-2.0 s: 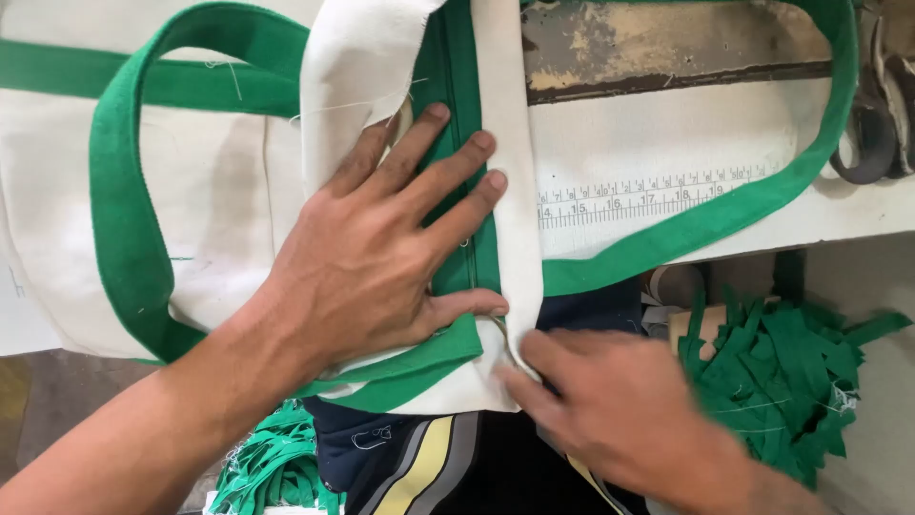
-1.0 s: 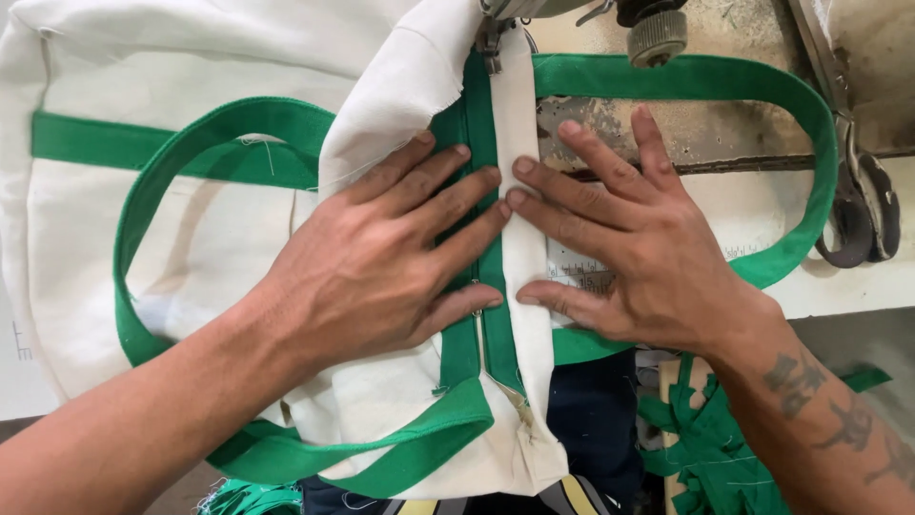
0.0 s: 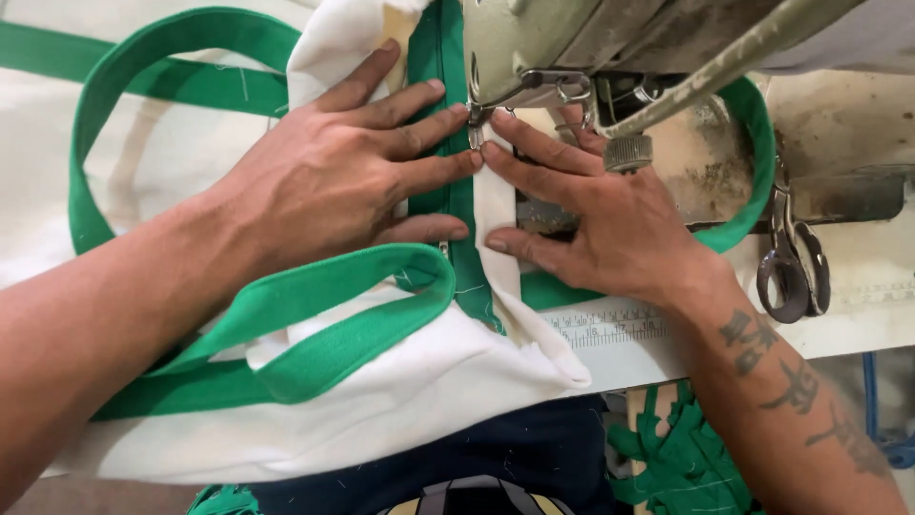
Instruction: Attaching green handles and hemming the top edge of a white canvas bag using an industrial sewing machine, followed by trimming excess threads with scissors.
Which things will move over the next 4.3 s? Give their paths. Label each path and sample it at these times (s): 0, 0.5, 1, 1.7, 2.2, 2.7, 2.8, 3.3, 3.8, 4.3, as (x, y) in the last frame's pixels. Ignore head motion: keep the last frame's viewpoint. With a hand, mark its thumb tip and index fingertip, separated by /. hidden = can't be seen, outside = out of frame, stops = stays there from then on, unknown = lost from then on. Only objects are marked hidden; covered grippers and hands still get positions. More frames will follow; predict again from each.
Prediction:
white canvas bag with green handles: (272, 215) (263, 297) (295, 293) (283, 301) (279, 309) (281, 300) (278, 291) (280, 290) (270, 224) (257, 178)
left hand: (459, 238)/(481, 154) (509, 503)/(487, 494) (473, 352)/(485, 335) (449, 377)/(481, 334) (454, 376)/(484, 330) (475, 365)/(502, 304) (467, 360)/(500, 298) (471, 354)/(499, 304) (450, 300)/(494, 255) (452, 249)/(484, 203)
right hand: (497, 239)/(485, 148) (592, 221)/(614, 169) (532, 378)/(564, 391) (508, 401)/(524, 402) (515, 402)/(530, 412) (508, 441)/(517, 372) (501, 422)/(511, 403) (501, 352)/(496, 276) (499, 313)/(490, 227) (499, 264)/(488, 182)

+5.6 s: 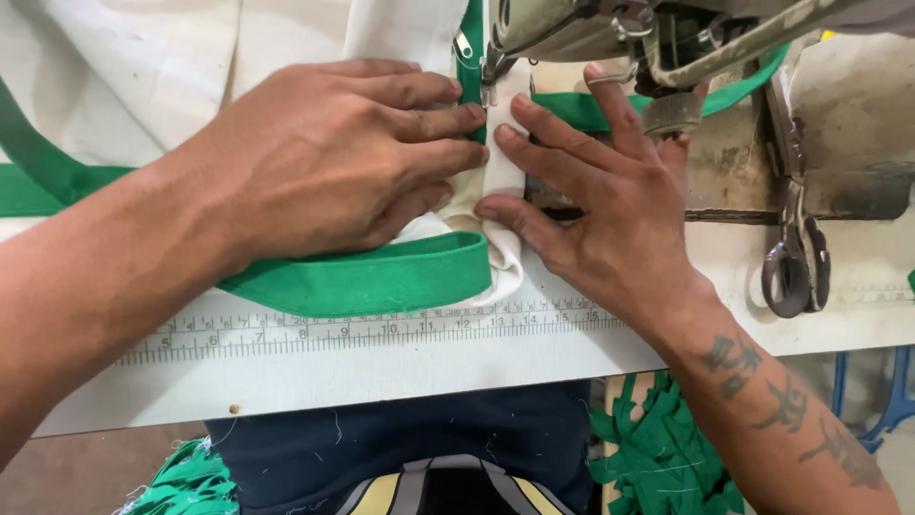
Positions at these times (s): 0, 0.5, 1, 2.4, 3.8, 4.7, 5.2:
white canvas bag with green handles: (243, 100) (241, 65) (221, 188) (237, 170) (255, 113) (235, 260) (232, 286)
left hand: (460, 193)/(486, 148) (445, 156)/(453, 118) (541, 509)/(601, 479) (460, 245)/(500, 177) (434, 194)/(488, 138) unknown
right hand: (489, 203)/(502, 135) (490, 173)/(505, 97) (533, 270)/(538, 234) (494, 313)/(508, 285) (489, 205)/(498, 122) (546, 347)/(555, 304) (622, 332)/(689, 193)

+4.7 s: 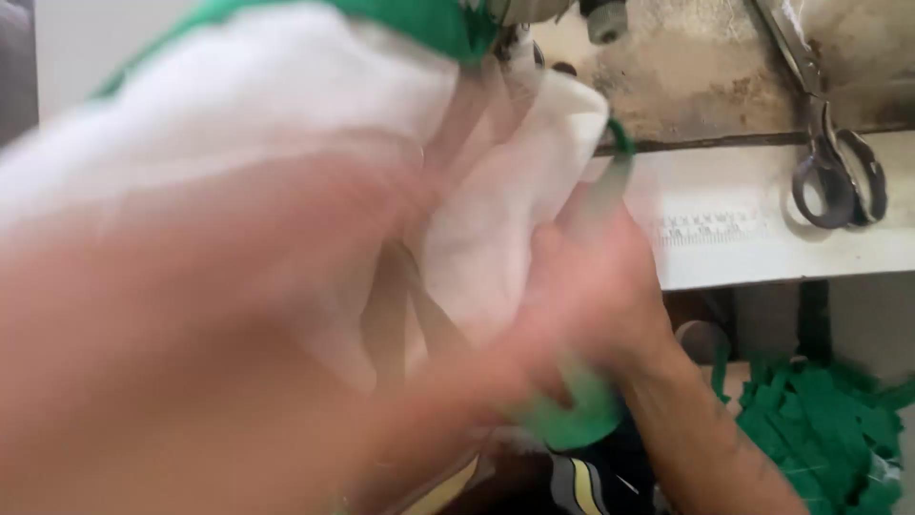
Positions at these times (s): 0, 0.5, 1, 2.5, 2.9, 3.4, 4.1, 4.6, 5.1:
white canvas bag with green handles: (329, 172) (326, 174) (323, 177) (374, 237) (370, 244) (374, 242) (367, 242) (354, 225) (365, 230)
right hand: (550, 231)/(565, 210) (630, 234)/(671, 102) (538, 315)/(507, 307) (549, 300)/(588, 239) (587, 241)/(575, 235) (581, 264)/(598, 283) (547, 289)/(547, 280) (526, 329)/(520, 303) (640, 140)/(604, 116)

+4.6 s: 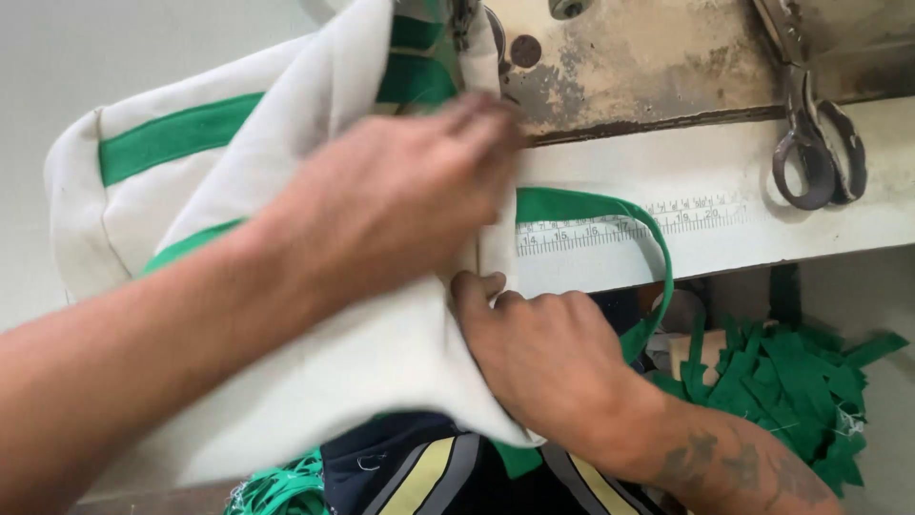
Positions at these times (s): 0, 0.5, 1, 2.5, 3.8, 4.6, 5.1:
white canvas bag with green handles: (293, 243) (306, 247) (274, 254) (275, 213) (284, 216) (298, 236) (316, 257)
left hand: (466, 192)/(486, 159) (491, 233)/(491, 125) (416, 141)/(394, 129) (439, 196)/(462, 105) (521, 405)/(505, 389) (391, 136)/(368, 73) (340, 134)/(340, 158)
right hand: (498, 336)/(490, 307) (608, 124)/(567, 101) (466, 225)/(468, 115) (466, 210)/(465, 103) (569, 193)/(575, 154) (479, 285)/(515, 266) (448, 144)/(454, 76)

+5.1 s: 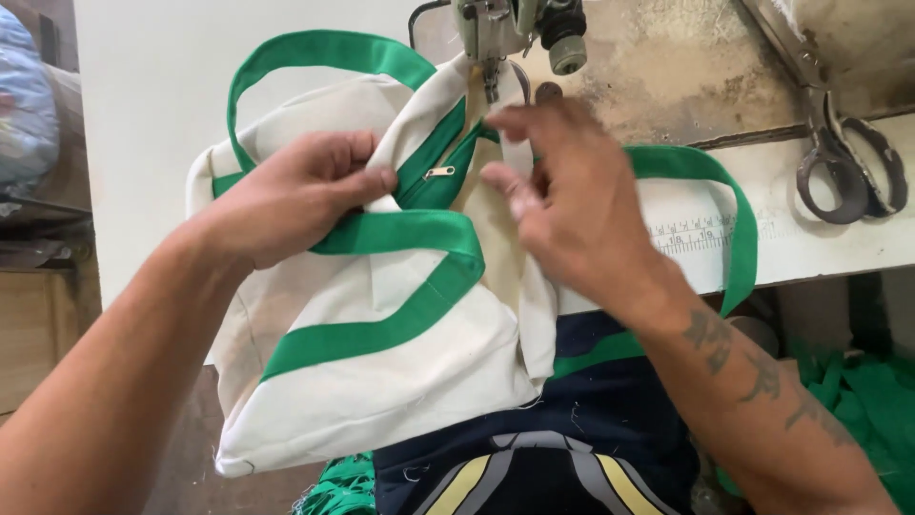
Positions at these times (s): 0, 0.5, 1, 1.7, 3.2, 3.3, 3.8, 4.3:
white canvas bag with green handles: (379, 272) (369, 280) (369, 283) (371, 276) (393, 314) (399, 313) (399, 309) (399, 303)
left hand: (399, 175)/(399, 193) (389, 214)/(460, 161) (396, 231)/(469, 155) (461, 130)/(427, 133) (480, 450)/(479, 451) (483, 453)/(487, 445) (475, 402)/(476, 410) (487, 424)/(506, 393)
right hand: (485, 179)/(490, 125) (452, 201)/(454, 173) (469, 181)/(468, 170) (469, 228)/(458, 235) (524, 442)/(526, 422) (519, 419)/(516, 400) (531, 440)/(520, 438) (534, 431)/(523, 414)

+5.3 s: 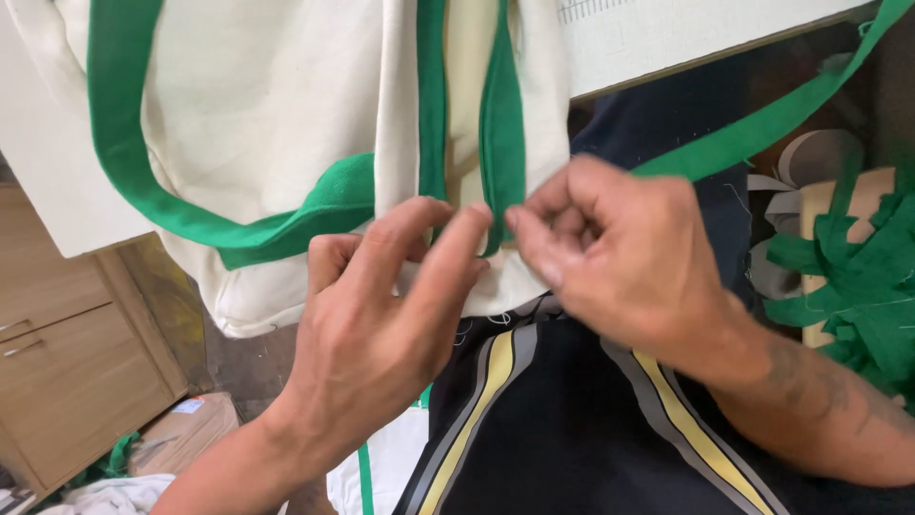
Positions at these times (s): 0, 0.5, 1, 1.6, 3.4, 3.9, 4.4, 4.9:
white canvas bag with green handles: (315, 122) (345, 124) (347, 121) (301, 83) (333, 95) (337, 93) (323, 86) (266, 33)
left hand: (456, 252)/(477, 219) (488, 252)/(513, 232) (506, 266)/(524, 246) (438, 7)/outside unknown
right hand: (509, 227)/(527, 234) (556, 256)/(545, 269) (567, 249)/(553, 255) (539, 246)/(546, 271) (529, 269)/(542, 269) (556, 236)/(540, 245) (531, 235)/(515, 225) (589, 163)/(630, 128)

